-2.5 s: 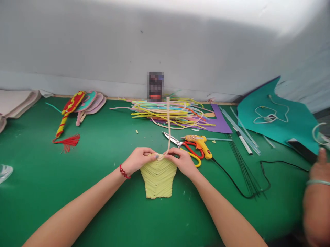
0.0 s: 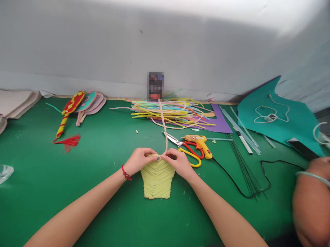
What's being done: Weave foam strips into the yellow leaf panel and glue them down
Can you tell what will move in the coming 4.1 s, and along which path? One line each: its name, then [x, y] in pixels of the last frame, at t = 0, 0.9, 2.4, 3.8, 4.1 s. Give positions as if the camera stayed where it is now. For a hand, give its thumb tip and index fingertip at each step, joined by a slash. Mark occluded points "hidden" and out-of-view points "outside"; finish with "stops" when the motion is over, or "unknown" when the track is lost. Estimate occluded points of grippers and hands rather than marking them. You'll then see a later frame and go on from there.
long pale pink strip: [164, 128] [164, 128] [169, 128] [171, 126] [172, 126]
left hand: [160, 157]/[158, 158] [159, 157]/[157, 159] [156, 154]/[155, 152] [159, 155]/[157, 153] [159, 154]/[158, 152]
right hand: [162, 156]/[163, 159] [162, 154]/[161, 157] [201, 143]/[207, 146] [162, 156]/[161, 155] [161, 156]/[161, 157]

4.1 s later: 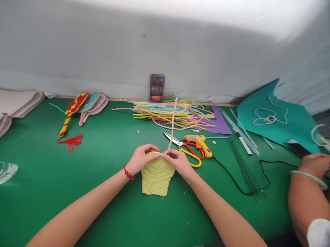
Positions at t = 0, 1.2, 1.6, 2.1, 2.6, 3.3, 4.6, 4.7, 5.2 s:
yellow woven leaf panel: [157, 176] [156, 173] [156, 174] [155, 173] [154, 168] [148, 160] [155, 171] stops
long pale pink strip: [173, 127] [179, 127] [184, 128] [177, 126] [171, 123] [163, 117] [177, 131] [171, 125] [173, 125]
red and yellow scissors: [184, 146] [184, 146] [184, 146] [184, 146] [183, 146] [189, 154] [186, 162] stops
left hand: [160, 154]/[159, 152] [161, 153]/[158, 155] [162, 155]/[159, 157] [161, 155]/[157, 155] [157, 149]/[154, 150] [151, 143]/[147, 144] [160, 153]/[155, 154] stops
right hand: [163, 156]/[162, 157] [166, 153]/[167, 152] [165, 152]/[169, 154] [168, 152]/[169, 151] [191, 156]/[188, 148] [187, 161]/[192, 163] [183, 171]/[192, 169] stops

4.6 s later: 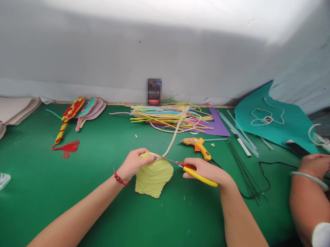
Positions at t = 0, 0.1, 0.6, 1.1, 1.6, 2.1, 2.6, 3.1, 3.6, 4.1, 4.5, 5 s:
yellow woven leaf panel: [153, 176] [153, 176] [153, 178] [154, 178] [153, 178] [153, 177] [153, 178] [153, 179] [153, 179] [153, 179] [153, 186] [155, 186]
long pale pink strip: [175, 134] [168, 129] [170, 129] [166, 129] [174, 129] [176, 131] [176, 132] [172, 131] [169, 133] [166, 126] stops
red and yellow scissors: [184, 167] [184, 167] [182, 166] [182, 166] [182, 167] [182, 167] [182, 166] [181, 167] [181, 167] [180, 167] [173, 151] [146, 137]
short bent pale pink strip piece: hidden hidden hidden hidden hidden hidden hidden hidden hidden [155, 158] [159, 164] [161, 165]
left hand: [157, 158]/[152, 159] [157, 157]/[152, 159] [158, 159]/[153, 160] [158, 160]/[153, 160] [157, 158]/[152, 160] [157, 159]/[152, 160] [158, 160]/[153, 160] [158, 160]/[154, 160] [158, 159]/[154, 160] [159, 159]/[153, 161] [160, 165]/[157, 165] [160, 165]/[161, 163]
right hand: [182, 176]/[191, 173] [182, 176]/[191, 173] [181, 176]/[190, 172] [181, 175]/[190, 172] [182, 177]/[189, 172] [181, 176]/[189, 171] [180, 177]/[189, 172] [180, 178]/[190, 174] [179, 177]/[191, 175] [178, 175]/[191, 172] [175, 156]/[176, 150] [153, 141]/[150, 133]

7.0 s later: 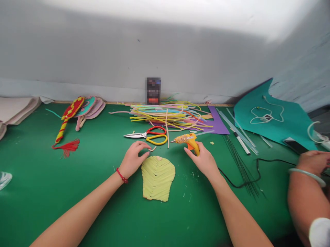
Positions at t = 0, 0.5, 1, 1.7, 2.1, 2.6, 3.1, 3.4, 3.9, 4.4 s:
yellow hot glue gun: [189, 141] [187, 141] [180, 146] [178, 148] [177, 148] [178, 147] [179, 147] [180, 146] [176, 146] [173, 147]
left hand: [149, 152]/[152, 149] [168, 196]/[172, 172] [161, 178]/[161, 158] [158, 177]/[163, 163] [159, 177]/[162, 163] [160, 176]/[162, 163] [160, 177]/[162, 162] [160, 177]/[162, 163] [160, 177]/[161, 162] [160, 176]/[159, 163]
right hand: [186, 149]/[192, 145] [185, 150]/[192, 143] [182, 155]/[185, 147] [181, 157]/[182, 147] [182, 157]/[182, 147] [183, 156]/[183, 147] [184, 156]/[184, 147] [184, 155]/[185, 146] [180, 156]/[181, 147] [177, 156]/[178, 146]

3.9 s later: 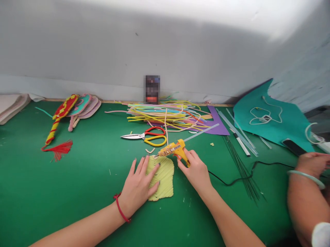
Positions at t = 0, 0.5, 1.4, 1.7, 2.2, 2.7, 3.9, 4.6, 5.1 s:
yellow hot glue gun: [176, 149] [173, 149] [174, 150] [175, 151] [177, 151] [185, 147] [203, 143] stops
short bent pale pink strip piece: [150, 152] [150, 152] [150, 152] [150, 152] [150, 152] [150, 152] [150, 151] [157, 158] [156, 158]
left hand: [159, 181]/[160, 165] [159, 181]/[158, 166] [159, 181]/[158, 167] [159, 181]/[158, 167] [159, 181]/[158, 166] [159, 181]/[158, 166] [147, 150]/[147, 148] [154, 157]/[154, 158] [153, 156]/[153, 157]
right hand: [180, 159]/[181, 149] [177, 159]/[178, 148] [178, 160]/[178, 149] [180, 160]/[180, 150] [182, 161]/[182, 151] [187, 158]/[189, 148] [166, 153]/[163, 155] [163, 155]/[161, 155] [162, 156]/[161, 157]

